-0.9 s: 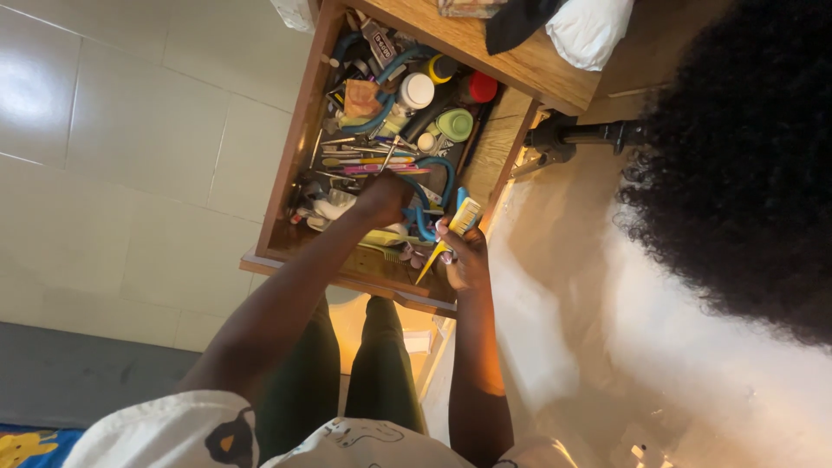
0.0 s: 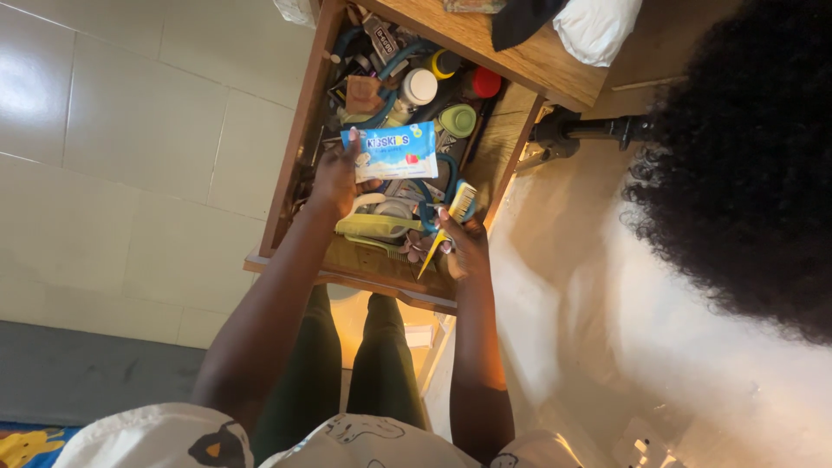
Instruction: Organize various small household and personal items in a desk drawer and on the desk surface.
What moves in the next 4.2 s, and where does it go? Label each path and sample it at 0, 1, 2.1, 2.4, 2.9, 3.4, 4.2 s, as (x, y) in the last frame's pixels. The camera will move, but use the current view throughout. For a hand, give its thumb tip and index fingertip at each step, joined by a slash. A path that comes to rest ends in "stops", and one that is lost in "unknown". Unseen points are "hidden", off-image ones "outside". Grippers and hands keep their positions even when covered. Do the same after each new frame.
blue and white wipes packet: (394, 152) (409, 235) outside outside outside outside hidden
yellow tail comb and blue curler bunch: (452, 218) (468, 252) outside (311, 438) outside outside hidden
left hand: (359, 135)/(368, 146) (433, 257)/(420, 210) outside/(379, 433) outside/(147, 465) outside outside unknown
right hand: (444, 213)/(445, 211) (451, 255)/(453, 248) outside (279, 447)/(289, 418) outside outside unknown

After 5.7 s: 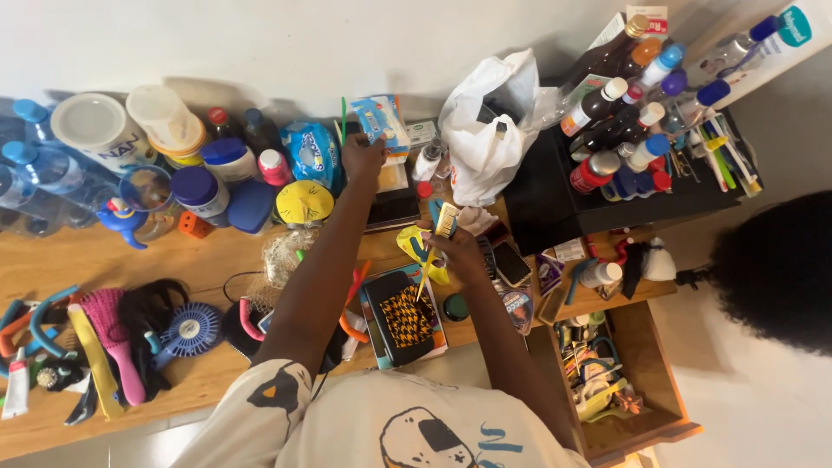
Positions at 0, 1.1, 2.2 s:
blue and white wipes packet: (380, 124) (364, 107) hidden
yellow tail comb and blue curler bunch: (439, 234) (499, 271) outside
left hand: (385, 135)/(375, 136) (451, 225)/(450, 213) outside
right hand: (425, 237)/(421, 227) (490, 264)/(488, 253) outside

